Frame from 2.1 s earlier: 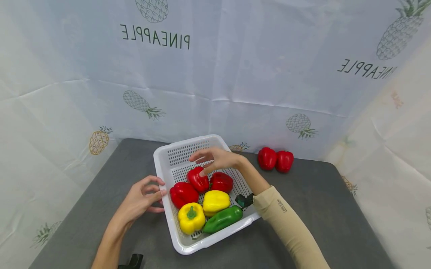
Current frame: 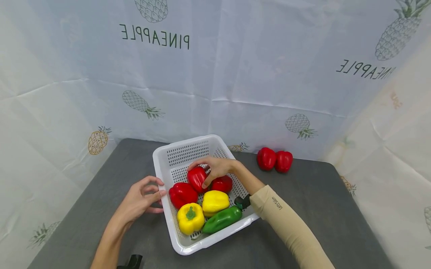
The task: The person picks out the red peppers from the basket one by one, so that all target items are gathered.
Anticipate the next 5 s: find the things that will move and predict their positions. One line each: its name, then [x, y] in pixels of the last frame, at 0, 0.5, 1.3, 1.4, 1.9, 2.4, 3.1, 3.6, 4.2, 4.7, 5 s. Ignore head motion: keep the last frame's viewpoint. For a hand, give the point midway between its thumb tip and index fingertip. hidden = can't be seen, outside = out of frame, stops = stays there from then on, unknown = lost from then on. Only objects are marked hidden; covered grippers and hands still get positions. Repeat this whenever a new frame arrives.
red bell pepper: [198, 179] [197, 174] [196, 164] [197, 163] [206, 154] [223, 149] [252, 144] [271, 144] [290, 148] [301, 152] [305, 156]
right hand: [194, 180] [194, 175] [195, 164] [196, 163] [207, 155] [224, 148] [255, 143] [275, 143] [294, 147] [304, 150] [309, 154]

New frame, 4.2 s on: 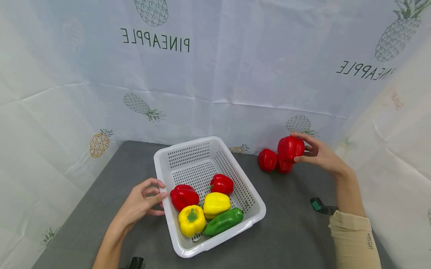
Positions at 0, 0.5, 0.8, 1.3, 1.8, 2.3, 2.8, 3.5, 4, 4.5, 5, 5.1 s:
red bell pepper: [291, 149] [302, 153] [306, 157] [307, 162] [304, 165] [302, 166] stops
right hand: [295, 149] [305, 151] [310, 155] [310, 160] [307, 163] [304, 164] [304, 163] [307, 154] [298, 145] [286, 138] [266, 132] [262, 130]

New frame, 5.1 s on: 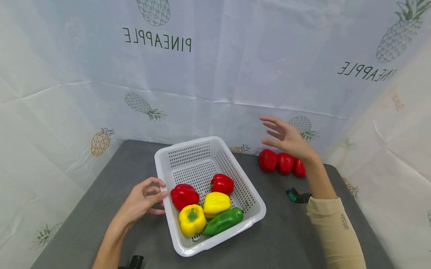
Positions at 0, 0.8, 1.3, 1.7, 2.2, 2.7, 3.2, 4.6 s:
right hand: [262, 130] [219, 142] [194, 154] [182, 169] [178, 184] [177, 192] stops

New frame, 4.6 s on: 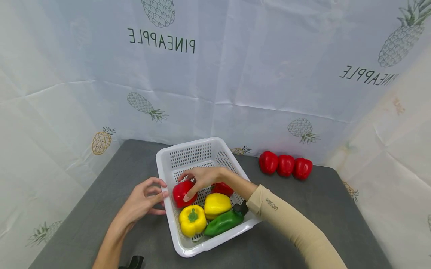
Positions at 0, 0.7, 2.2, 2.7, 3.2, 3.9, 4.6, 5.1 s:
red bell pepper: [185, 194] [192, 171] [242, 157] [262, 161] [268, 174] [268, 182] stops
right hand: [180, 193] [191, 172] [244, 158] [264, 162] [271, 176] [270, 183] stops

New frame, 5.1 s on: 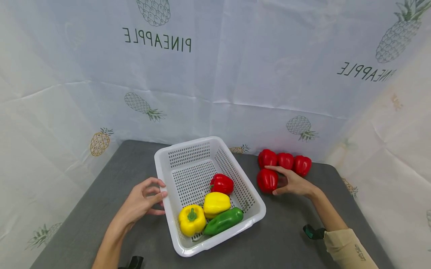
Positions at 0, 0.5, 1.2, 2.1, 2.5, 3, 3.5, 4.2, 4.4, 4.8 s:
right hand: [270, 181] [272, 181] [272, 180] [273, 169] [267, 165] [255, 158] [240, 155] [218, 160] [215, 166] [212, 176]

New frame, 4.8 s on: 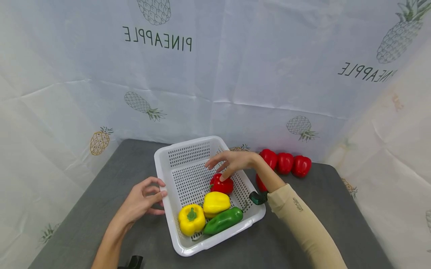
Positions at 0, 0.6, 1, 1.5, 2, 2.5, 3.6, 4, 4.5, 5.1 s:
red bell pepper: [222, 184] [214, 183] [215, 182] [210, 182] [209, 182] [209, 177] [235, 155] [252, 153] [274, 160] [290, 172]
right hand: [212, 176] [209, 176] [208, 180] [206, 183] [206, 186] [207, 180] [236, 157] [255, 155] [277, 161] [293, 173]

